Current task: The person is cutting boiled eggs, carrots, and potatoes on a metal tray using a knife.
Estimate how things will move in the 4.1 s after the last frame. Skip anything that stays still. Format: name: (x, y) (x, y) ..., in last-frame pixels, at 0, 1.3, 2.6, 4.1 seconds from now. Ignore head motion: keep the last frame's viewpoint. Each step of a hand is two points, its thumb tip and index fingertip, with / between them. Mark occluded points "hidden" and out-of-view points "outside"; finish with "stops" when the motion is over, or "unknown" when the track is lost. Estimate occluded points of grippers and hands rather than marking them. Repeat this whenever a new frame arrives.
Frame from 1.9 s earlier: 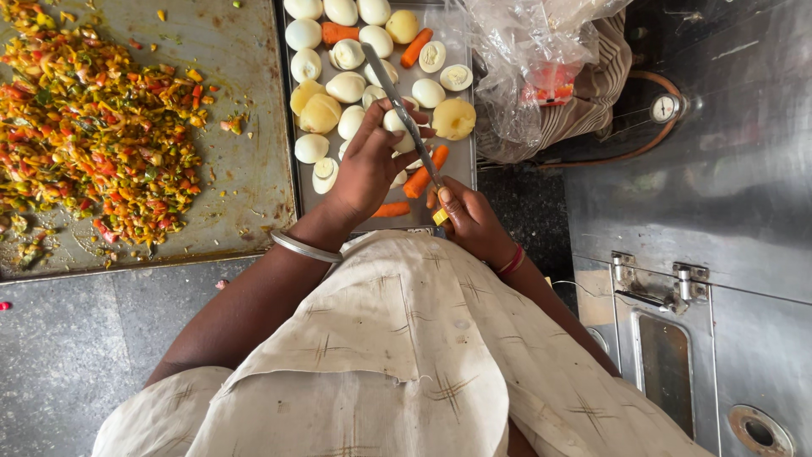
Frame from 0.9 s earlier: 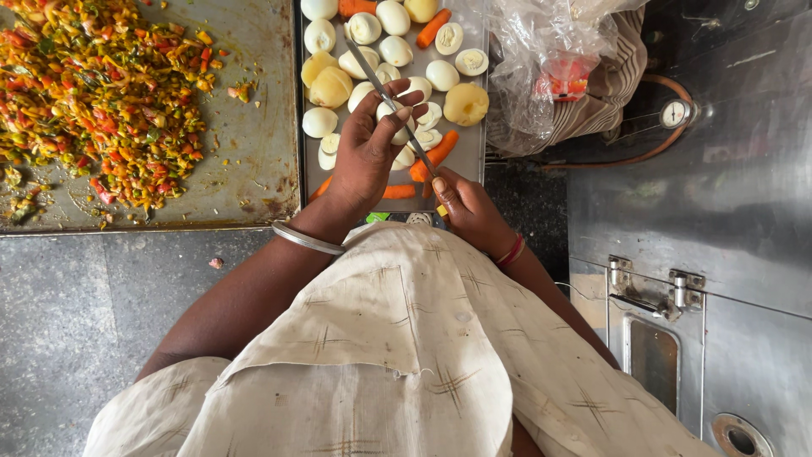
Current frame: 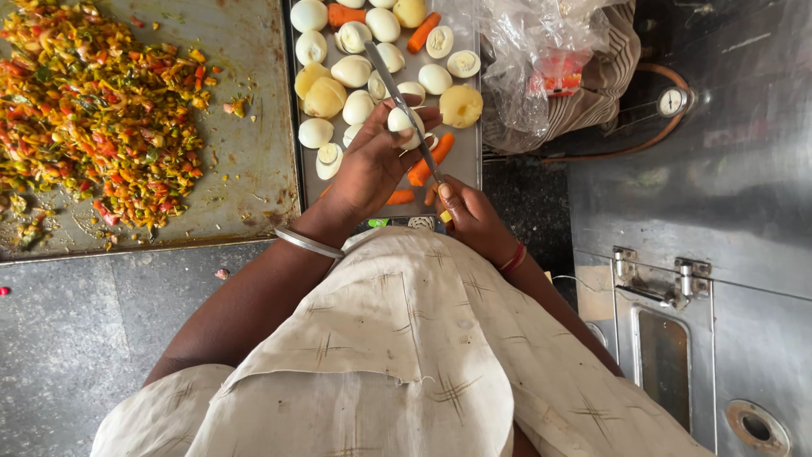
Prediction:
peeled boiled egg: (405, 126) (416, 147) (327, 165) (338, 212)
left hand: (404, 134)/(416, 99) (421, 135)/(429, 117) (338, 186)/(340, 140) (323, 121)/(317, 115)
right hand: (441, 187)/(428, 203) (438, 188)/(433, 202) (440, 180)/(423, 195) (444, 182)/(428, 178)

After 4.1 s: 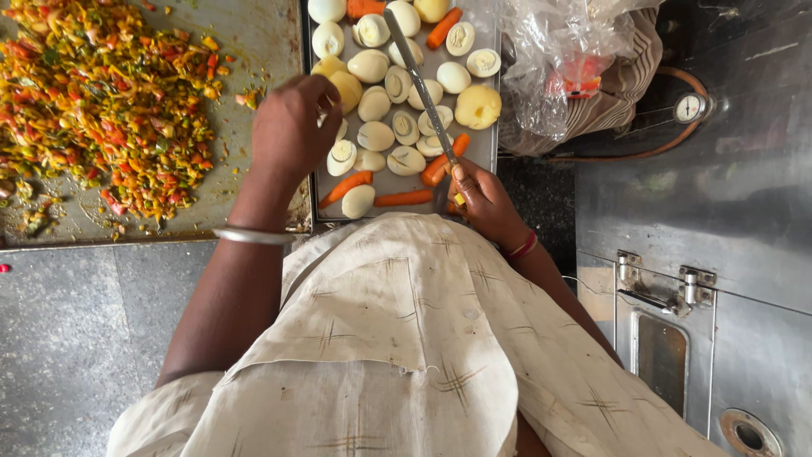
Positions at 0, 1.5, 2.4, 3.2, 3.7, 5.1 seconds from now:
peeled boiled egg: (327, 39) (397, 87) (418, 105) (415, 101) (407, 93) (415, 115)
left hand: (337, 107)/(332, 101) (395, 105)/(403, 71) (414, 103)/(416, 83) (397, 86)/(419, 79) (385, 77)/(409, 66) (407, 105)/(420, 95)
right hand: (456, 173)/(440, 169) (462, 176)/(438, 189) (457, 175)/(433, 188) (454, 178)/(433, 191) (451, 178)/(430, 189) (448, 172)/(426, 185)

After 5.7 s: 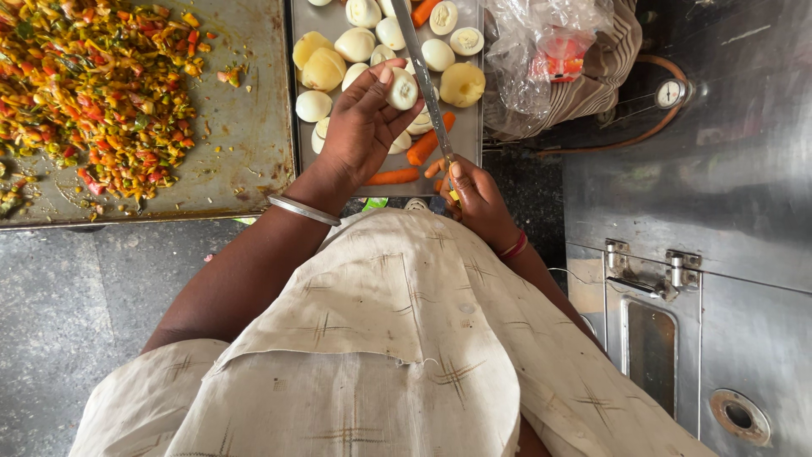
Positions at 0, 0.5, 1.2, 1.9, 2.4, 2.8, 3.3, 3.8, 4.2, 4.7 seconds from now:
long knife with yellow handle: (426, 89) (420, 95) (418, 96) (415, 96) (422, 98) (424, 95) (428, 93) (424, 95) (412, 98) (405, 110)
peeled boiled egg: (401, 89) (406, 87) (397, 83) (396, 85) (407, 93) (411, 96) (417, 94) (413, 90) (406, 97) (403, 111)
left hand: (383, 71)/(403, 62) (385, 72)/(406, 66) (375, 65)/(397, 57) (377, 66)/(400, 58) (390, 74)/(414, 67) (400, 78)/(422, 73) (415, 88)/(429, 74) (414, 74)/(424, 58) (405, 79)/(417, 69) (399, 91)/(414, 85)
right hand: (454, 163)/(429, 176) (449, 167)/(428, 179) (449, 166)/(426, 181) (446, 165)/(423, 178) (449, 163)/(424, 178) (451, 162)/(426, 171) (452, 160)/(427, 156) (446, 156)/(422, 151) (441, 162)/(423, 155) (440, 170)/(426, 180)

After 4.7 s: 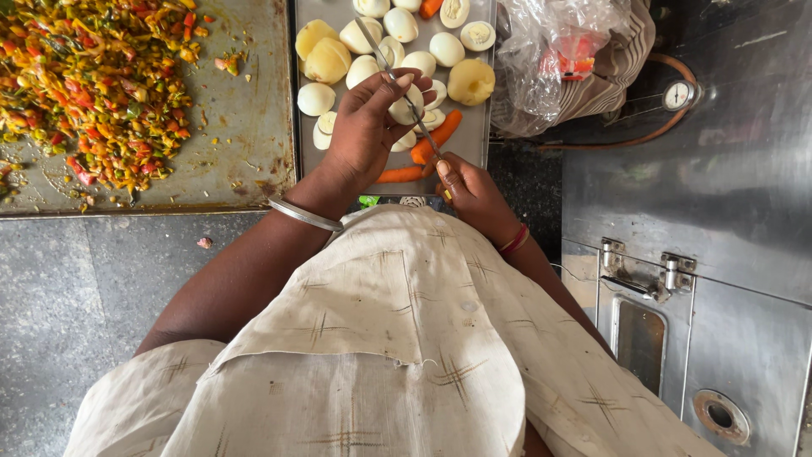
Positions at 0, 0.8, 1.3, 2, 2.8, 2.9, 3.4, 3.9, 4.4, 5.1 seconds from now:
long knife with yellow handle: (407, 102) (409, 99) (461, 79) (448, 69) (425, 53) (426, 54) (430, 59) (433, 57) (433, 58) (423, 66)
peeled boiled egg: (405, 103) (409, 101) (407, 93) (402, 71) (333, 6) (336, 9) (337, 2) stops
peeled boiled egg: outside outside outside outside outside outside outside outside (448, 12) (424, 67)
left hand: (401, 82)/(417, 76) (404, 74)/(417, 66) (395, 88)/(414, 63) (386, 91)/(400, 40) (327, 27)/outside (331, 31)/outside outside outside (394, 66)/(390, 21) (390, 73)/(413, 50)
right hand: (442, 164)/(428, 173) (442, 166)/(429, 179) (475, 146)/(449, 157) (471, 150)/(446, 153) (456, 137)/(435, 149) (455, 136)/(438, 144) (456, 137)/(440, 147) (459, 134)/(447, 155) (466, 134)/(441, 161) (456, 142)/(423, 161)

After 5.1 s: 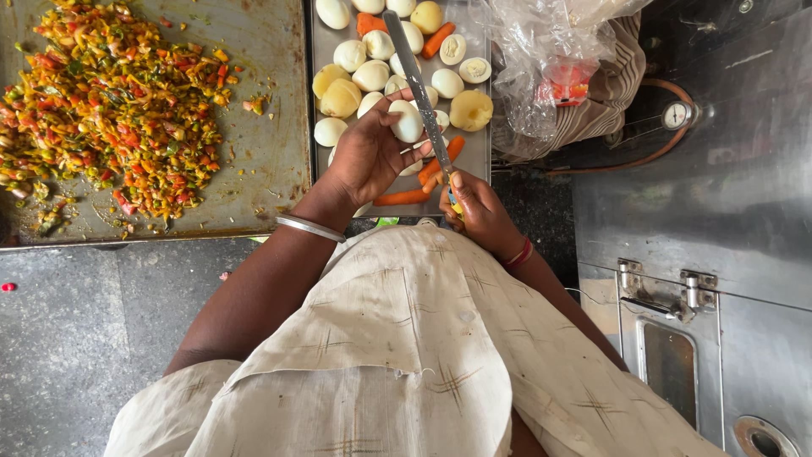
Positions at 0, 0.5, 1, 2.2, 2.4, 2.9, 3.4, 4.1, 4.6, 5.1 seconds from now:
long knife with yellow handle: (424, 104) (416, 114) (414, 118) (406, 122) (414, 121) (412, 120) (409, 126) (409, 129) (407, 125) (442, 99)
peeled boiled egg: (406, 121) (395, 100) (386, 97) (379, 106) (393, 116) (405, 128) (408, 131) (410, 130) (409, 128) (407, 143)
left hand: (393, 112)/(414, 91) (387, 97)/(405, 72) (378, 93)/(392, 68) (375, 103)/(388, 77) (388, 110)/(402, 90) (405, 118)/(421, 100) (402, 108)/(420, 105) (402, 110)/(420, 98) (379, 85)/(421, 100) (402, 120)/(420, 125)
right hand: (456, 173)/(427, 191) (448, 179)/(426, 192) (447, 182)/(425, 195) (441, 183)/(421, 198) (443, 182)/(423, 200) (442, 180)/(423, 187) (440, 185)/(425, 192) (441, 187)/(425, 195) (442, 183)/(427, 198) (471, 171)/(441, 186)

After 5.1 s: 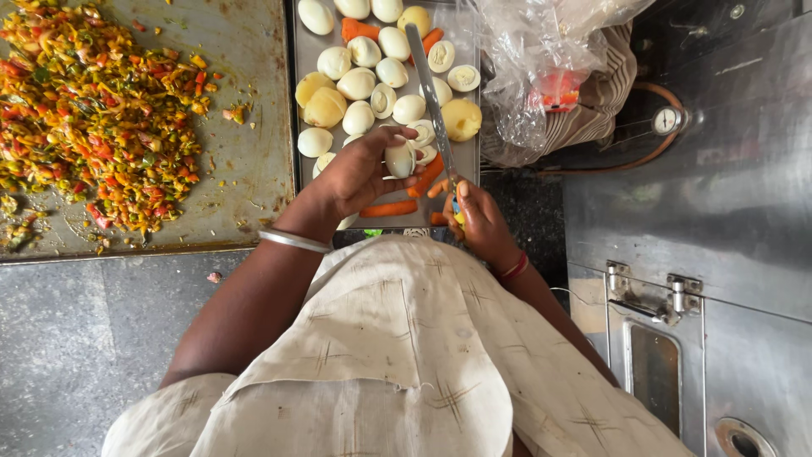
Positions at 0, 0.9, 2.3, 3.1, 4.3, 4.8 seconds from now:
long knife with yellow handle: (434, 112) (411, 114) (423, 111) (416, 117) (411, 135) (412, 135)
peeled boiled egg: (400, 157) (298, 44) (311, 53) stops
peeled boiled egg: (316, 16) (316, 16) (407, 111) (405, 120) (408, 138) (410, 138)
left hand: (394, 132)/(412, 136) (302, 62)/(289, 23) (396, 113)/(413, 88) (401, 115)/(410, 92) (411, 123)/(419, 113) (412, 122)/(418, 110)
right hand: (464, 183)/(434, 196) (445, 180)/(433, 197) (452, 187)/(428, 191) (445, 188)/(422, 196) (439, 192)/(426, 206) (440, 193)/(426, 201)

